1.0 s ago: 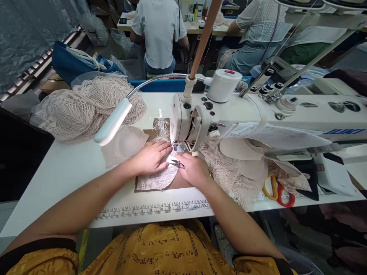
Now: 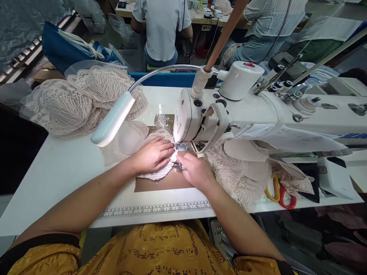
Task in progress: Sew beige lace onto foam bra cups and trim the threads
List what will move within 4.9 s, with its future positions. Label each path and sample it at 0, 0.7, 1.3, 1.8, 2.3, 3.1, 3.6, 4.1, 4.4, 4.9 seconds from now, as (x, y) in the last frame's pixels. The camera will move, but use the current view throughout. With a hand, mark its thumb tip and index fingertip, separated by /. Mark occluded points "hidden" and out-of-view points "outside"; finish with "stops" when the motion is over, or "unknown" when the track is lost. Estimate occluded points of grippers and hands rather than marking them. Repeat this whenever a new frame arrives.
beige lace foam bra cup: (157, 156) (158, 151) (162, 186) (160, 189) (157, 188) (187, 209) (180, 211) (185, 205) stops
beige lace foam bra cup: (124, 142) (124, 142) (124, 142) (124, 142) (136, 145) (147, 190) (144, 191) (146, 191) stops
small black thread snips: (181, 167) (180, 164) (186, 164) (185, 168) (175, 180) (167, 160) (164, 163) (171, 161) (168, 164) (167, 164)
left hand: (171, 159)/(176, 152) (169, 154)/(175, 146) (169, 192)/(173, 174) (161, 169)/(167, 163) (139, 139)/(140, 132) (147, 170)/(144, 171) (154, 169)/(151, 168) (158, 167)/(160, 171) (160, 169)/(159, 174) (151, 177)/(155, 173)
right hand: (182, 165)/(175, 155) (183, 165)/(175, 156) (179, 164)/(174, 154) (176, 171)/(171, 156) (172, 178)/(161, 168) (158, 167)/(160, 157) (154, 166)/(155, 166) (165, 165)/(162, 159) (162, 168)/(161, 163) (159, 166)/(162, 163)

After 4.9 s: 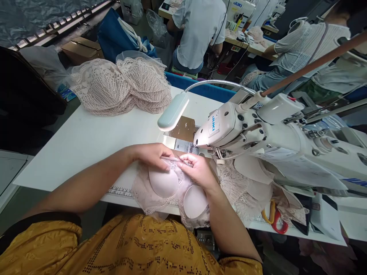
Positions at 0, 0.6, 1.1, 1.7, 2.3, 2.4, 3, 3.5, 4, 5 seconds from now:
beige lace foam bra cup: (196, 202) (195, 203) (196, 201) (196, 202) (199, 207) (198, 202) (176, 189) (134, 59) (145, 76) hidden
beige lace foam bra cup: (161, 182) (157, 176) (158, 174) (159, 176) (155, 178) (153, 179) (121, 182) (73, 50) (91, 72) hidden
small black thread snips: (185, 162) (186, 157) (189, 154) (185, 159) (208, 171) (214, 178) (195, 168) (191, 170) (188, 171) (241, 222)
left hand: (170, 169)/(172, 167) (168, 160)/(168, 158) (177, 159)/(177, 158) (179, 161)/(177, 162) (175, 160)/(175, 160) (173, 161)/(172, 162) (118, 164)/(124, 164) (94, 73)/(96, 56) (118, 107)/(119, 86) (221, 231)/(219, 233)
right hand: (179, 162)/(179, 159) (176, 160)/(178, 160) (189, 154)/(183, 149) (179, 161)/(177, 156) (203, 172)/(199, 168) (212, 182)/(208, 176) (185, 167)/(182, 174) (145, 84)/(138, 75) (193, 172)/(183, 167) (236, 214)/(230, 205)

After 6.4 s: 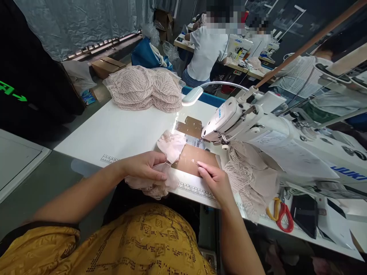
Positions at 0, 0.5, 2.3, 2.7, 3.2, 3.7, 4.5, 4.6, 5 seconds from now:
small black thread snips: (201, 167) (180, 170) (230, 178) stops
beige lace foam bra cup: (151, 183) (159, 188) (191, 188) (188, 199) (190, 186) (193, 172) (189, 174) (190, 173) (183, 159)
left hand: (169, 178)/(167, 172) (178, 183)/(177, 176) (161, 174)/(163, 173) (184, 194)/(193, 161) (189, 181)/(197, 171) (190, 173)/(196, 157) (188, 155)/(186, 166) (182, 149)/(185, 159) (188, 169)/(191, 160)
right hand: (200, 169)/(196, 164) (182, 172)/(174, 175) (214, 190)/(216, 196) (192, 192)/(183, 189) (202, 173)/(196, 165) (202, 173)/(197, 168) (202, 170)/(201, 179) (208, 166)/(204, 176) (191, 162)/(197, 176)

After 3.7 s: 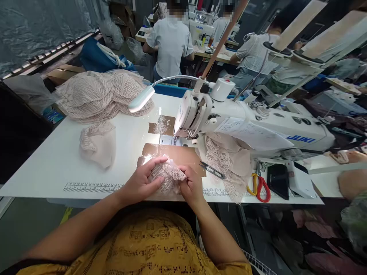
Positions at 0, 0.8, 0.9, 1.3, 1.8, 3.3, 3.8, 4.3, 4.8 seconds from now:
beige lace foam bra cup: (167, 176) (163, 178) (164, 175) (154, 163) (162, 161) (154, 175) (155, 165) (157, 146) (159, 150)
left hand: (163, 178)/(167, 160) (157, 161)/(158, 172) (150, 156)/(156, 166) (159, 175)/(164, 164) (130, 202)/(134, 206) (161, 175)/(155, 171) (158, 155)/(153, 160) (170, 154)/(170, 157) (174, 152)/(175, 154)
right hand: (176, 174)/(172, 170) (172, 174)/(176, 181) (176, 167)/(179, 177) (160, 168)/(171, 179) (168, 164)/(171, 163) (162, 166)/(165, 171) (170, 160)/(171, 162) (184, 152)/(178, 152) (180, 156)/(173, 156)

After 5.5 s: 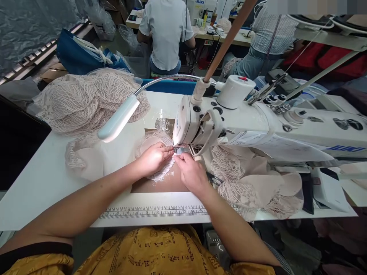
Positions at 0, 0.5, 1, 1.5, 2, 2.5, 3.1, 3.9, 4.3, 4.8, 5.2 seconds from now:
beige lace foam bra cup: (155, 154) (154, 152) (134, 161) (124, 174) (124, 174) (102, 168) (98, 165) stops
beige lace foam bra cup: (86, 157) (86, 157) (86, 157) (56, 188) (135, 246) outside (142, 221) (144, 239) (142, 238) (153, 223) (147, 223)
left hand: (173, 157)/(176, 153) (170, 155)/(175, 148) (150, 162)/(152, 146) (54, 206)/(55, 211) (131, 224)/(129, 224) (119, 189)/(118, 167) (122, 215)/(140, 204) (147, 225)/(155, 209) (147, 221)/(151, 212) (122, 216)/(119, 215) (151, 243)/(158, 220)
right hand: (182, 165)/(173, 157) (183, 165)/(173, 156) (183, 165)/(174, 160) (176, 174)/(169, 167) (137, 242)/(135, 216) (290, 274)/(259, 226) (171, 220)/(178, 222) (159, 215)/(162, 194) (158, 216)/(157, 214) (180, 201)/(177, 204) (160, 214)/(168, 214)

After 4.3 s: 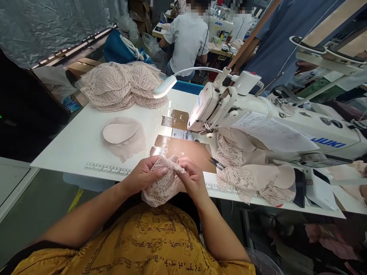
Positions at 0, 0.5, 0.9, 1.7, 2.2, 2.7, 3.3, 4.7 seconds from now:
beige lace foam bra cup: (163, 182) (172, 174) (167, 172) (166, 176) (169, 167) (176, 160) (175, 160) (170, 134)
left hand: (168, 170)/(168, 169) (146, 167)/(143, 167) (168, 188)/(174, 176) (169, 175)/(170, 168) (176, 152)/(176, 157) (181, 151)/(180, 155) (175, 138)/(171, 143) (186, 139)/(188, 139)
right hand: (177, 169)/(174, 170) (195, 160)/(191, 165) (180, 166)/(183, 171) (174, 162)/(175, 167) (179, 152)/(180, 157) (183, 151)/(185, 156) (193, 145)/(191, 145) (193, 149)/(185, 141)

